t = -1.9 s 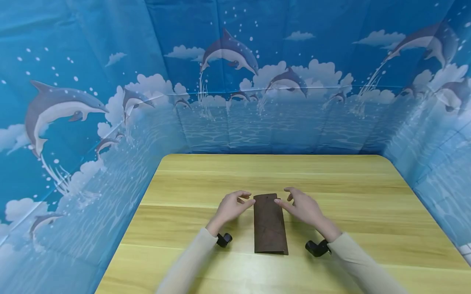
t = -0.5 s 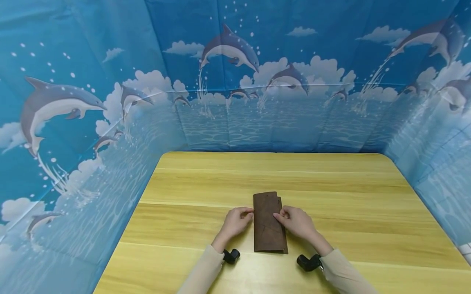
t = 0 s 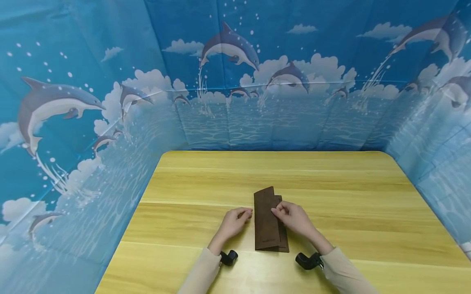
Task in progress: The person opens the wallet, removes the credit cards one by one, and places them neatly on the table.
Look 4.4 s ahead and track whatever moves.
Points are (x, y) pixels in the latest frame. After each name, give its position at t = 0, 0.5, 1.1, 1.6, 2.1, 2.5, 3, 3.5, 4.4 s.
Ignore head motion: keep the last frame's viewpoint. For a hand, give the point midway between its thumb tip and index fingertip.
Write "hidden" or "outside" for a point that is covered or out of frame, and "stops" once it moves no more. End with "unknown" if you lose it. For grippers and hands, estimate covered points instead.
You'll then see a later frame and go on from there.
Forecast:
brown leather wallet: (269, 220) (268, 220) (267, 221) (267, 221) (264, 221) (261, 221) (258, 221) stops
left hand: (259, 211) (265, 212) (266, 215) (263, 215) (256, 215) (249, 216) (244, 218) (237, 224) (236, 225)
right hand: (281, 213) (274, 210) (269, 211) (274, 215) (281, 221) (284, 227) (284, 230) (285, 230) unknown

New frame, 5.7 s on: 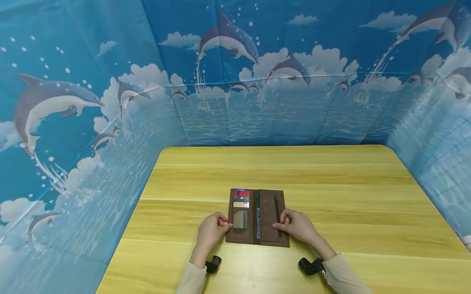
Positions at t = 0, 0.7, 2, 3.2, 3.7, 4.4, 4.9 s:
right hand: (285, 225) (285, 224) (284, 224) (254, 203) stops

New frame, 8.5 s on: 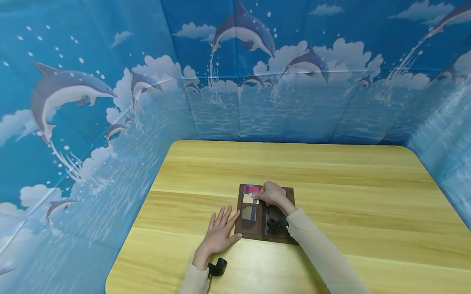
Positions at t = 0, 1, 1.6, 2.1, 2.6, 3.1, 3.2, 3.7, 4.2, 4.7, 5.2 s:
gold card with black stripe: (249, 206) (250, 204) (249, 200) (250, 197) (250, 195) (251, 194) (252, 193) (255, 189) (260, 189) (273, 182) (298, 176)
right hand: (265, 198) (265, 200) (263, 195) (263, 191) (263, 190) (264, 187) (265, 186) (271, 182) (275, 181) (290, 175) (315, 174)

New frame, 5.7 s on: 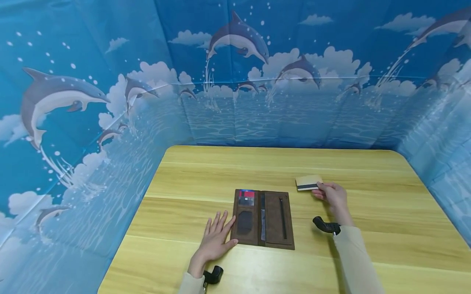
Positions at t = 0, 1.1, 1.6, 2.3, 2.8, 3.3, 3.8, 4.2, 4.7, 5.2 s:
right hand: (325, 184) (329, 191) (328, 191) (328, 191) (327, 191) (327, 192) (328, 191) (328, 190) (298, 185) (258, 199)

